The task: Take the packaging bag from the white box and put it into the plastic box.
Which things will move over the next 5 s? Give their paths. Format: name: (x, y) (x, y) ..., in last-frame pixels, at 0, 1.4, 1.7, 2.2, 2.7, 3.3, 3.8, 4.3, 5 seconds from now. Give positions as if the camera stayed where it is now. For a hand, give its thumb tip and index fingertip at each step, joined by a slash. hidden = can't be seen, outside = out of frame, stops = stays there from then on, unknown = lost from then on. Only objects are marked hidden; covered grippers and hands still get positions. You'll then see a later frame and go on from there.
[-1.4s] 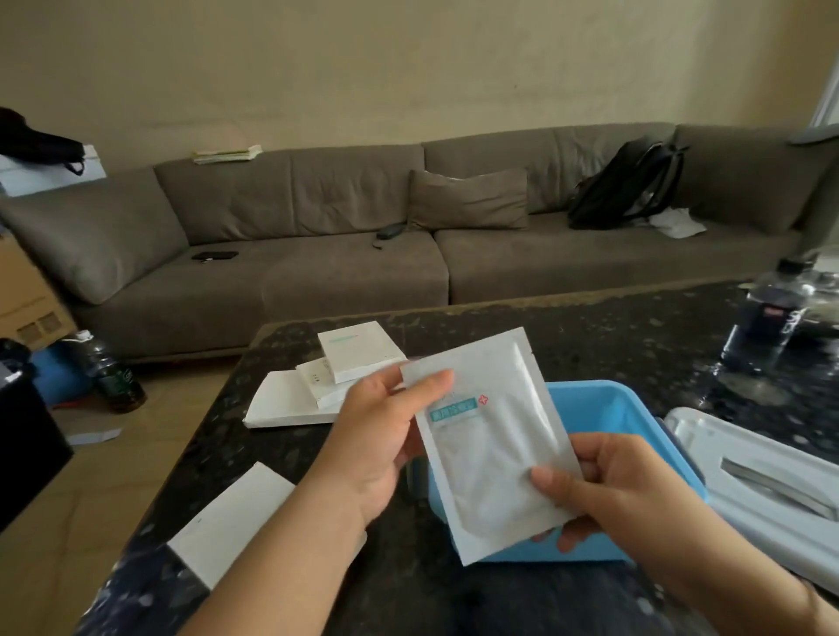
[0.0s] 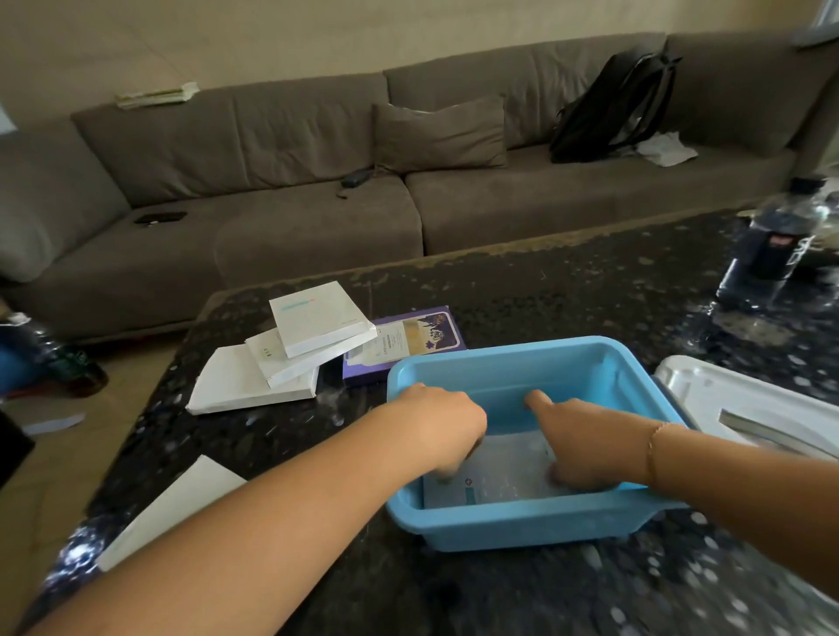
white sachet with teal label: hidden hidden (256, 562) (279, 579) outside (436, 404) (462, 354) (507, 360) (502, 464)
flat white box with teal label: (181, 511) (193, 537) (193, 534) stops
left hand: (444, 454)/(459, 445) (196, 581)/(183, 598) (193, 573)/(179, 593) (212, 579)/(188, 589) (259, 594)/(292, 504) (397, 409)/(409, 382) (416, 348)/(412, 322) (417, 351)/(394, 308) (444, 452)/(458, 462)
right hand: (547, 466)/(535, 413) (213, 613)/(206, 593) (218, 613)/(202, 577) (283, 635)/(272, 612) outside (437, 502)/(425, 482) (498, 410)/(492, 361) (550, 384)/(568, 307) (551, 488)/(559, 455)

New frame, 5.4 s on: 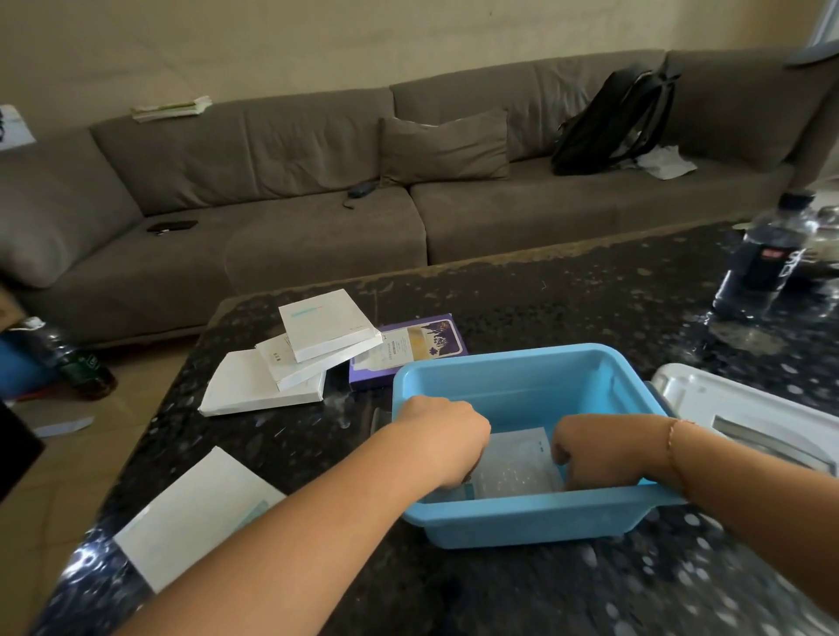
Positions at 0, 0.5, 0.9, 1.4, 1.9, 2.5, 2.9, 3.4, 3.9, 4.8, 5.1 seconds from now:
white sachet with teal label: hidden hidden hidden hidden hidden outside (369, 517) (403, 451) (433, 439) (495, 466) (486, 471)
flat white box with teal label: (203, 522) (222, 526) (212, 524) (207, 509) (214, 511) (195, 514) stops
left hand: (447, 443)/(464, 458) (304, 623)/(285, 532) (217, 566)/(208, 573) (176, 542)/(177, 546) (179, 556)/(187, 547) (243, 566)/(262, 508) (296, 526)/(332, 506) (430, 535)/(380, 446) (419, 459)/(396, 403) (441, 389)/(460, 375) (440, 383)/(448, 367)
right hand: (560, 485)/(583, 485) (313, 557)/(312, 564) (265, 594)/(257, 578) (205, 617)/(186, 587) (238, 612)/(216, 598) outside (437, 536)/(449, 473) (419, 521)/(412, 546) (467, 463)/(460, 451) (518, 460)/(511, 442) (516, 474)/(519, 439)

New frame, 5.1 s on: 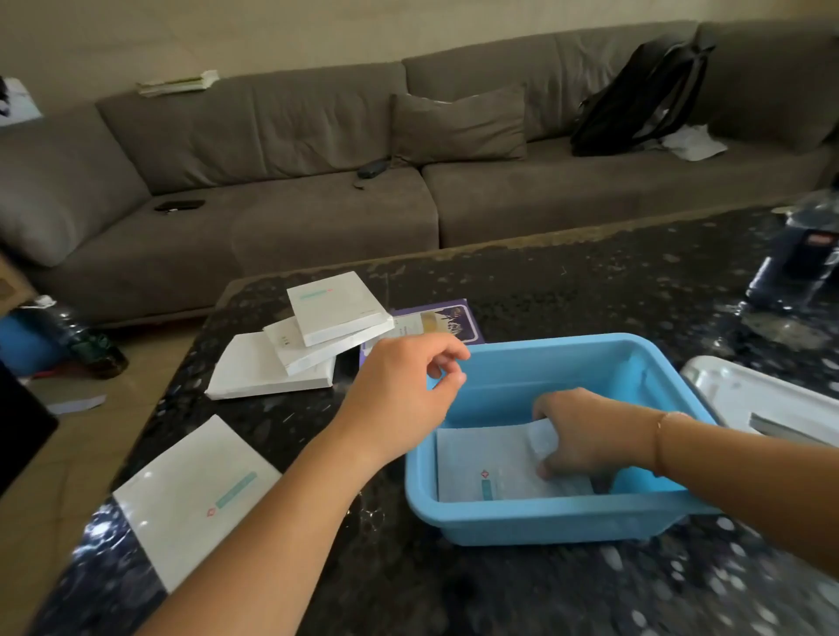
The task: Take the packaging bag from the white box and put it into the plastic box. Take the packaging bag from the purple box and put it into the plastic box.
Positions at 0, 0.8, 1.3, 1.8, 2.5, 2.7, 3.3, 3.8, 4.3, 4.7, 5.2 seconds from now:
white sachet with teal label: (505, 466) (522, 450) stops
flat white box with teal label: (203, 501) (209, 508) (162, 570) (195, 555) (210, 562) (209, 565) (208, 566) (198, 463) (518, 240) (558, 307) (565, 306)
left hand: (460, 373)/(469, 356) (204, 631)/(211, 591) outside outside/(47, 477) (79, 530)/(107, 514) (72, 543)/(108, 525) (97, 563)/(105, 514) (41, 573)/(123, 454) (412, 316)/(416, 298) (447, 358)/(444, 309) (444, 348)/(441, 332)
right hand: (537, 470)/(540, 432) (279, 553)/(272, 485) (167, 480)/(140, 452) (244, 441)/(216, 421) (236, 471)/(218, 459) (243, 484)/(224, 482) (225, 513)/(224, 472) (259, 472)/(250, 381) (542, 230)/(521, 196) (591, 358)/(557, 322) (494, 290)/(495, 322)

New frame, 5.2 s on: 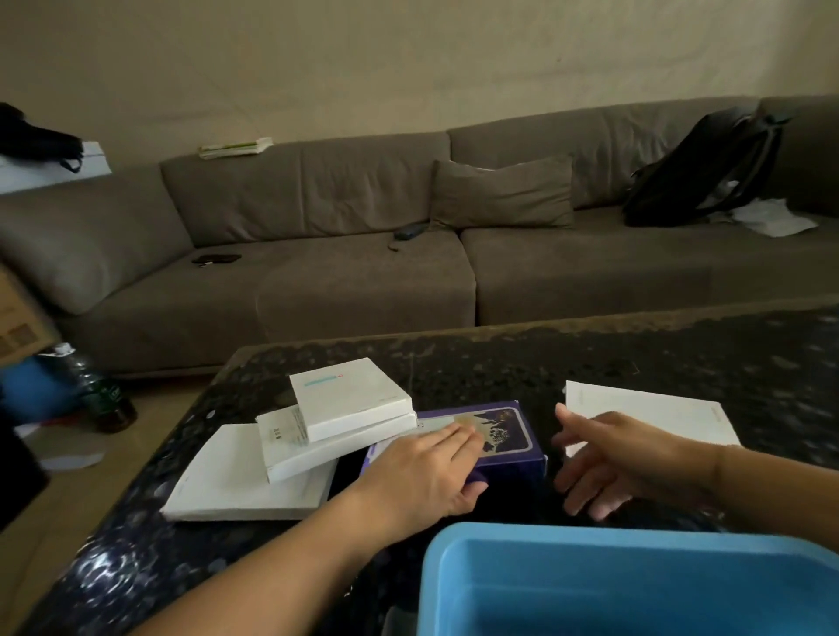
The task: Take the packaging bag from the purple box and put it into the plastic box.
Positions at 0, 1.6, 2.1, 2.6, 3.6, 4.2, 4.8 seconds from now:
flat purple box: (455, 446) hidden hidden outside hidden hidden hidden

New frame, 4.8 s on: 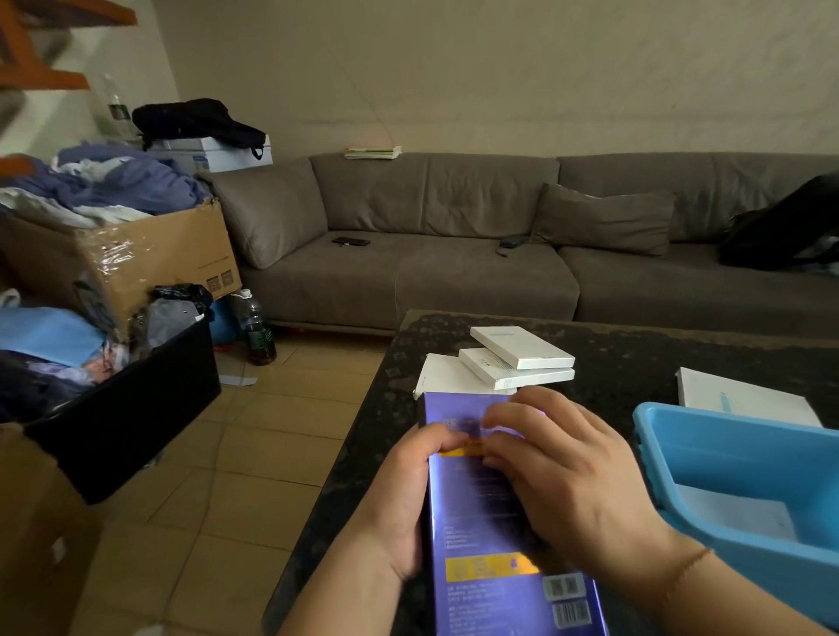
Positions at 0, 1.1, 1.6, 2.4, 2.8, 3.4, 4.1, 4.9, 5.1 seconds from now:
flat purple box: (509, 515) (511, 541) (503, 546) (501, 542) (500, 545) (502, 539) (491, 537) (430, 532) (437, 512)
purple-edged sachet: hidden hidden hidden hidden hidden hidden hidden (429, 507) (496, 538)
left hand: (484, 441)/(497, 454) (483, 513)/(509, 476) (483, 510)/(495, 490) (480, 513)/(490, 478) (484, 526)/(487, 484) (459, 475)/(460, 465) (399, 468)/(443, 458) (390, 507)/(408, 460) (424, 527)/(425, 480)
right hand: (494, 437)/(492, 441) (511, 382)/(505, 406) (490, 509)/(485, 524) (553, 525)/(541, 488) (546, 512)/(534, 496) (565, 420)/(563, 437) (575, 485)/(558, 492) (480, 481)/(467, 482) (550, 524)/(522, 523)

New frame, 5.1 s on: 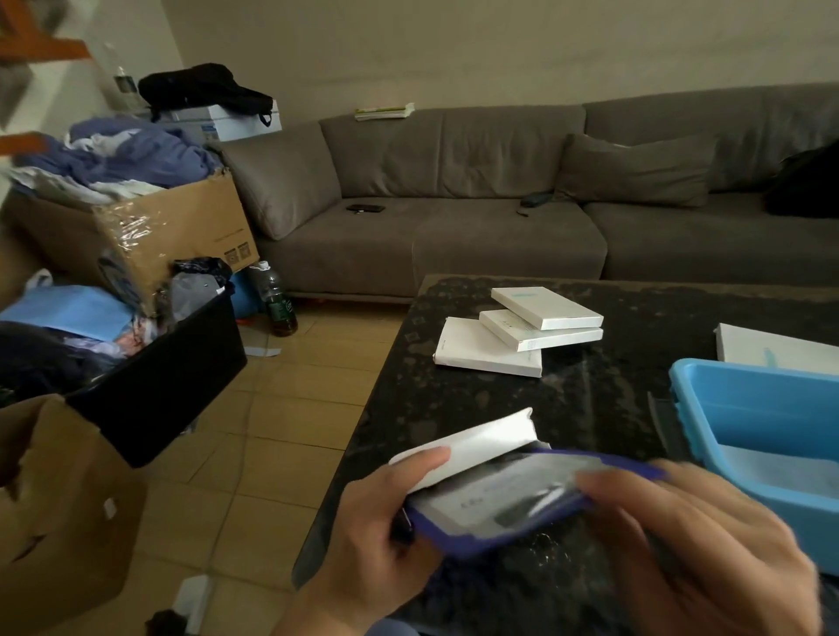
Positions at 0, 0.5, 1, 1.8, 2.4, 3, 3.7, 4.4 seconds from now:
white sachet with teal label: (781, 472) (781, 472) (781, 472) (781, 472) (781, 472) (781, 472) (781, 472) (799, 495)
flat purple box: (459, 472) (440, 466) (436, 454) (444, 433) stops
purple-edged sachet: (524, 498) (551, 501) (730, 544) outside outside (615, 545) (767, 514) (767, 514)
left hand: (446, 488)/(446, 440) (486, 500)/(493, 459) (469, 531)/(494, 481) (804, 415)/(770, 384) (740, 336)/(737, 298) (540, 462)/(541, 448) (817, 419)/(814, 404) (735, 478)/(798, 508)
right hand: (583, 483)/(553, 483) (567, 488)/(597, 480) (705, 524)/(726, 495) outside outside (623, 589)/(590, 527) outside (795, 480)/(813, 479)

